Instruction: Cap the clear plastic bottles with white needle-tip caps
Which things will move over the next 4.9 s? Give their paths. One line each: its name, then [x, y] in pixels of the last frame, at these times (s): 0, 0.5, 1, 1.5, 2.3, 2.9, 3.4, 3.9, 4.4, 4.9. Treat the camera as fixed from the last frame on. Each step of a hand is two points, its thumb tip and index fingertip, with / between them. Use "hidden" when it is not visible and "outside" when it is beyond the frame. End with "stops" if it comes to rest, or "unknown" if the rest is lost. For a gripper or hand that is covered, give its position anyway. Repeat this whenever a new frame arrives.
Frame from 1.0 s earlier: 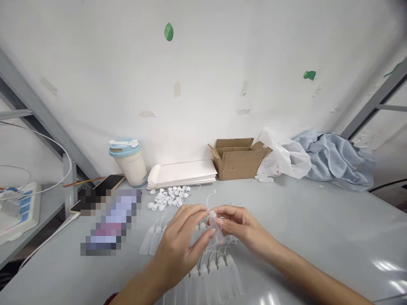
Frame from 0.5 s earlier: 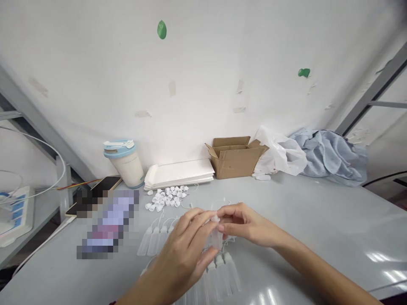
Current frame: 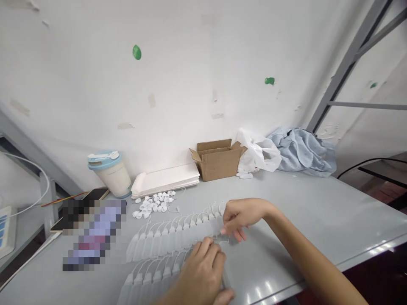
clear plastic bottle: hidden hidden hidden hidden [196, 222] [195, 224] [194, 225] [194, 226] [201, 225] [233, 267]
white needle-tip cap: hidden hidden hidden [164, 203] [187, 222] [189, 223] [189, 223] [194, 220] [201, 212] hidden
left hand: [228, 292]/[225, 264] [219, 274]/[221, 251] [175, 208]/[181, 211] [165, 200]/[168, 199] [182, 220]/[182, 222] [183, 224]/[186, 225] [184, 225]/[190, 227] [183, 230]/[187, 224] [198, 232]/[204, 214] [231, 275]/[233, 256]
right hand: [223, 235]/[236, 240] [220, 204]/[230, 214] [239, 180]/[239, 174] unknown

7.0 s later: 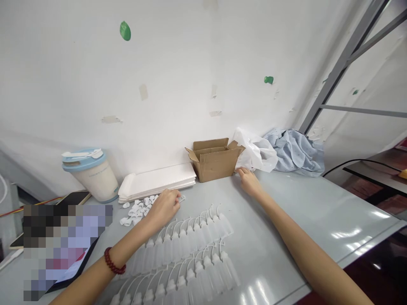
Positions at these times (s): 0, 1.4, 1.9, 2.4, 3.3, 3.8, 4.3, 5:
clear plastic bottle: hidden [191, 226] [189, 228] [197, 223] [191, 230] [193, 231] [194, 232] [197, 236]
white needle-tip cap: [181, 198] [177, 230] [180, 233] [179, 233] [178, 232] [182, 233] [183, 235] [184, 238]
left hand: [175, 202]/[181, 200] [177, 242]/[177, 233] [180, 233]/[178, 234] [159, 216]/[164, 213] [183, 229]/[187, 230] [184, 231]/[189, 232] [187, 232]/[190, 243] [188, 236]/[192, 249]

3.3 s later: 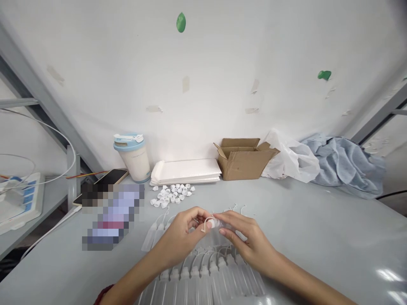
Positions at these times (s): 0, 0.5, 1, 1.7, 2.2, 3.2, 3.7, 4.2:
clear plastic bottle: [221, 225] [223, 226] [224, 227] [226, 231] [228, 230] [230, 227] [243, 189] [237, 190]
white needle-tip cap: [211, 224] [214, 225] [215, 227] [217, 230] [217, 230] [219, 232] [236, 187] [230, 190]
left hand: [212, 221]/[214, 224] [213, 224]/[216, 226] [215, 225]/[216, 237] [217, 230]/[219, 243] [216, 230]/[211, 253] [214, 238]/[214, 249] [177, 201]/[182, 199] [177, 204]/[183, 203]
right hand: [223, 230]/[210, 218] [226, 231]/[216, 217] [225, 231]/[217, 219] [223, 239]/[219, 224] [225, 240]/[224, 230] [226, 226]/[227, 231] [241, 188]/[239, 190] [238, 193]/[234, 187]

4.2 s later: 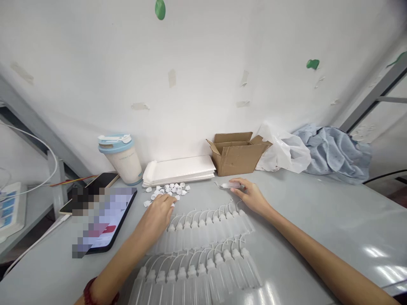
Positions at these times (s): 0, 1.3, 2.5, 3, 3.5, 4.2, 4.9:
clear plastic bottle: [247, 222] [249, 219] [216, 222] [220, 223] [220, 225] [221, 228] [221, 232]
white plastic cap: hidden [177, 197] [205, 220] [209, 218] [209, 223] [209, 227] [212, 231]
left hand: [172, 204]/[178, 203] [177, 200]/[180, 194] [207, 222]/[209, 222] [203, 223]/[206, 216] [207, 222]/[208, 240] [212, 232]/[215, 236] [210, 232]/[210, 244]
right hand: [233, 188]/[229, 183] [245, 214]/[262, 223] [221, 224]/[218, 226] [215, 230]/[221, 225] [219, 231]/[219, 228] [225, 230]/[222, 229] [219, 237]/[218, 229]

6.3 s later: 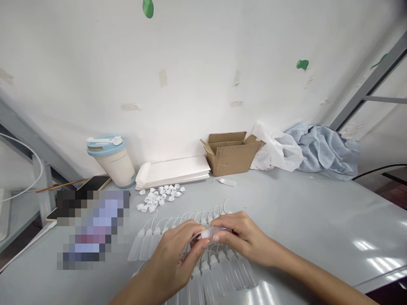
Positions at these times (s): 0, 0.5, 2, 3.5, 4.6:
clear plastic bottle: [216, 232] [228, 181] [226, 177] stops
white plastic cap: [205, 234] [222, 180] stops
clear plastic bottle: hidden [236, 224] [235, 223] [214, 223] [213, 227]
white plastic cap: hidden hidden [171, 199] [202, 225] [201, 225]
left hand: [205, 239]/[207, 246] [165, 198]/[170, 195] [173, 198]/[173, 197] [200, 224]/[208, 226] [200, 228]/[207, 228]
right hand: [213, 234]/[213, 243] [232, 184]/[227, 180] [234, 218]/[245, 225] [210, 224]/[206, 225] [211, 220]/[209, 226]

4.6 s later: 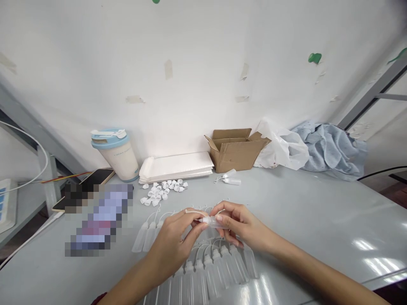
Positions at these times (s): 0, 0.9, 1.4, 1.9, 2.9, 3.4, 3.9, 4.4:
clear plastic bottle: [217, 222] [217, 225] [216, 224] [216, 228] [232, 185] stops
white plastic cap: [205, 220] [207, 226] [207, 223] [209, 229] [226, 184] stops
left hand: [204, 223]/[211, 223] [207, 231]/[212, 235] [206, 220]/[204, 244] [206, 233]/[205, 247] [166, 194]/[168, 189] [166, 196]/[170, 193] [164, 196]/[168, 195] [166, 194]/[169, 192]
right hand: [216, 215]/[213, 221] [217, 217]/[214, 232] [217, 227]/[209, 219] [217, 217]/[231, 232] [232, 185]/[228, 182] [237, 187]/[232, 183] [234, 210]/[243, 216] [234, 217]/[248, 218]

